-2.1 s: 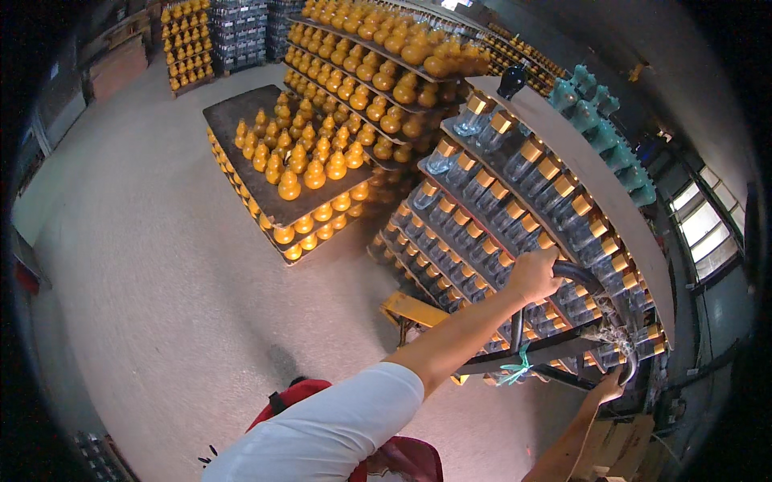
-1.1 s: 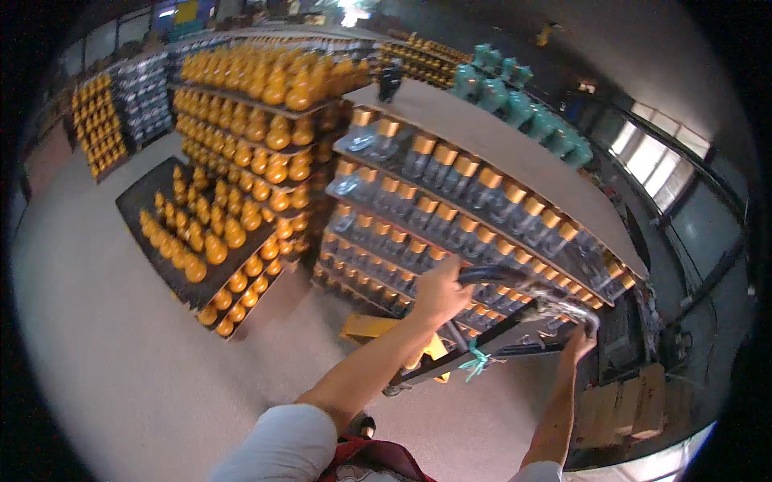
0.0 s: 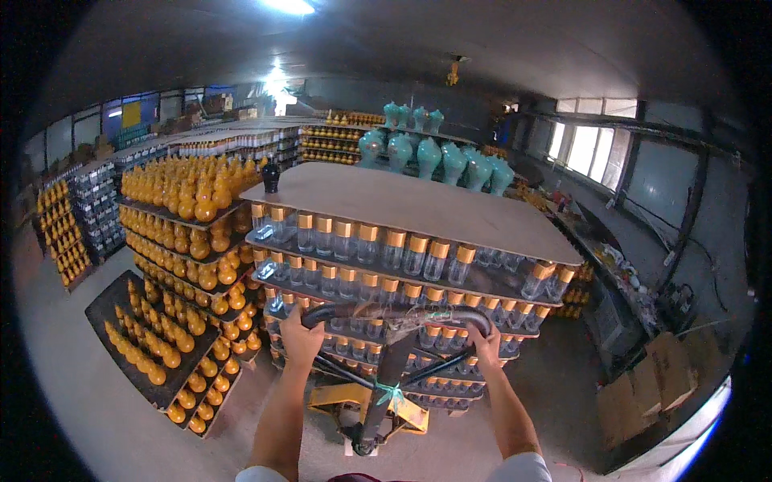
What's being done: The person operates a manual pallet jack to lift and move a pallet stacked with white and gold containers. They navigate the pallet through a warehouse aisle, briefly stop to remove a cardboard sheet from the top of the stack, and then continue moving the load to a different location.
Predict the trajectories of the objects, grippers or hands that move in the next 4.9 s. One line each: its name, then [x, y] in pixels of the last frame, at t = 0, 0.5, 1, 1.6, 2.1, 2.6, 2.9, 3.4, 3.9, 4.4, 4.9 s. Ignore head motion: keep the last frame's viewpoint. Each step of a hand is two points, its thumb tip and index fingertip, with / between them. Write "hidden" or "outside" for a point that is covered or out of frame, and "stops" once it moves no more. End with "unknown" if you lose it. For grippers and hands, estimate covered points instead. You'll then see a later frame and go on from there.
yellow manual pallet jack: [384, 392] [376, 400] [367, 409] [372, 406] [382, 403] [387, 399] [388, 402] [377, 412] outside outside hidden
left hand: [319, 317]/[311, 314] [319, 322]/[311, 312] [324, 325]/[313, 317] [331, 320]/[318, 316] [327, 321]/[317, 314] [325, 319]/[314, 311] [328, 320]/[317, 313] [330, 326]/[319, 317] [256, 457]/[254, 442] unknown
right hand: [470, 326]/[472, 325] [460, 308]/[439, 337] [439, 349]/[441, 343] [452, 342]/[451, 334] [454, 340]/[457, 342] [450, 338]/[458, 345] [452, 338]/[457, 344] [452, 351]/[470, 346] outside unknown

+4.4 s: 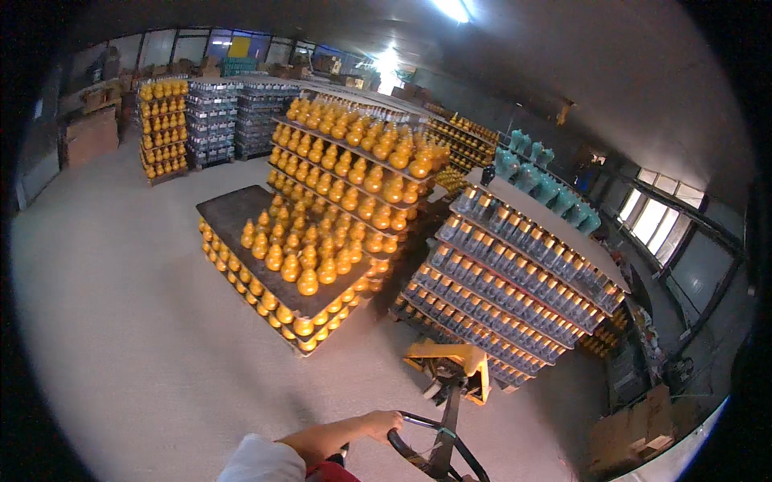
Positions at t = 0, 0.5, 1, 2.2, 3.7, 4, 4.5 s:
yellow manual pallet jack: [451, 398] [387, 430] [215, 434] [86, 234] [101, 159] [98, 141] [86, 147]
left hand: [394, 445]/[389, 433] [310, 464]/[306, 459] [181, 412]/[178, 380] [77, 261]/[77, 265] [103, 167]/[104, 170] [109, 147]/[115, 140] [94, 131]/[95, 130]
right hand: outside outside [157, 440]/[168, 437] [92, 225]/[95, 229] [118, 148]/[119, 152] [101, 141]/[102, 145] [69, 148]/[68, 149]

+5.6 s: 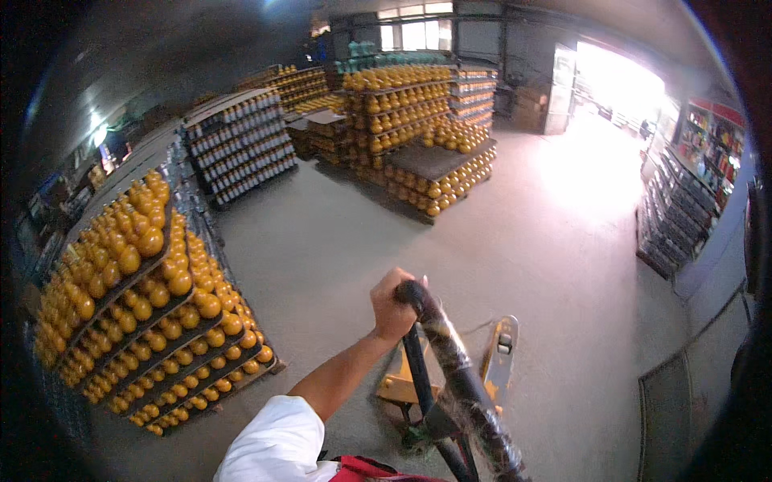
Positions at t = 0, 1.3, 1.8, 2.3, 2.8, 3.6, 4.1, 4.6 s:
yellow manual pallet jack: [437, 392] [578, 292] [537, 228] [502, 179] [424, 155] [339, 132] [300, 131] [272, 129]
left hand: [425, 282]/[410, 289] [590, 214]/[585, 210] [567, 181]/[562, 170] [495, 145]/[492, 141] [398, 125]/[395, 125] [315, 118]/[314, 120] [276, 121]/[275, 122] [249, 123]/[248, 125]
right hand: [532, 471]/[527, 464] [656, 227]/[653, 230] [591, 166]/[590, 170] [505, 129]/[505, 132] [439, 113]/[439, 116] [348, 103]/[349, 105] [309, 108]/[310, 110] [282, 111]/[283, 112]

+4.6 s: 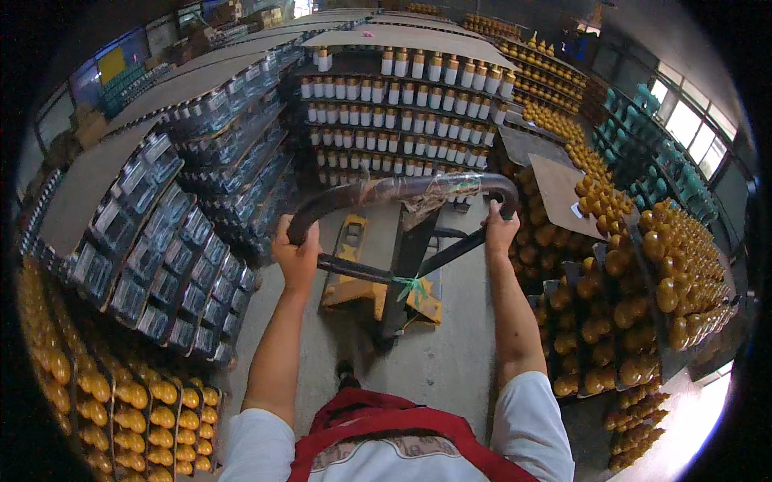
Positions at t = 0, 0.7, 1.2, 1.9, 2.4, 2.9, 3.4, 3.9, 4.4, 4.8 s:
yellow manual pallet jack: [396, 293] [372, 174] [392, 146] [415, 122] [415, 107] [400, 105] [390, 122] [399, 127] [392, 118] [398, 112]
left hand: [314, 221]/[310, 226] [323, 118]/[321, 121] [350, 85]/[349, 88] [384, 79]/[381, 82] [381, 72]/[379, 74] [372, 71]/[371, 73] [335, 118]/[333, 120] [336, 127]/[334, 132] [344, 107]/[338, 110] [343, 98]/[339, 100]
right hand: [493, 200]/[493, 202] [458, 144]/[461, 148] [448, 122]/[452, 125] [474, 98]/[475, 102] [463, 87]/[464, 91] [456, 94]/[459, 97] [441, 141]/[444, 146] [457, 154]/[460, 160] [467, 148]/[468, 152] [440, 145]/[436, 153]

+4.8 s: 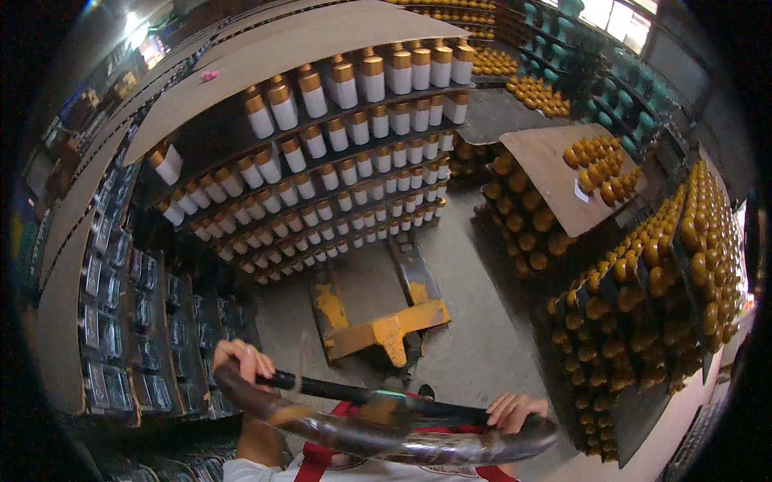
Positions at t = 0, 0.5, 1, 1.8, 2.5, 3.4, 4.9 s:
yellow manual pallet jack: [388, 343] [393, 301] [372, 270] [353, 213] [332, 202] [415, 388] [390, 383]
left hand: [249, 347]/[246, 358] [292, 269]/[286, 278] [359, 296]/[341, 299] [255, 199]/[253, 203] [255, 172]/[239, 166] [407, 422]/[374, 434] outside
right hand: [528, 420]/[517, 420] [563, 353]/[549, 353] [512, 170]/[502, 171] [418, 125]/[421, 134] [363, 130]/[360, 106] [474, 385]/[486, 364] [471, 475]/[471, 466]

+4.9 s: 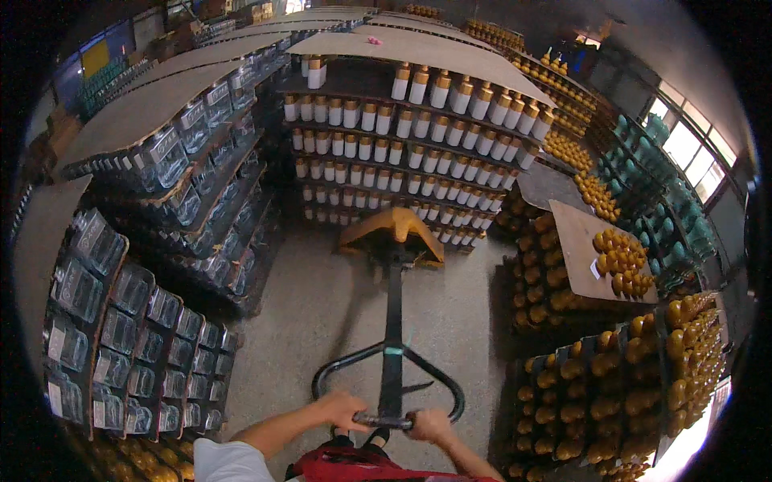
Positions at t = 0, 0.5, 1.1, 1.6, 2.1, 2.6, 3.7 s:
yellow manual pallet jack: [394, 289] [399, 277] [402, 274] [398, 283] [397, 283] [404, 275] [399, 288]
left hand: [366, 430]/[358, 413] [366, 410]/[361, 391] [374, 391]/[366, 369] [351, 445]/[343, 436] [364, 407]/[358, 389] [384, 352]/[383, 330] [355, 417]/[358, 403]
right hand: [408, 428]/[412, 422] [410, 412]/[416, 401] [418, 393]/[425, 379] [389, 436]/[394, 432] [411, 412]/[415, 400] [434, 358]/[441, 343] [403, 424]/[409, 413]

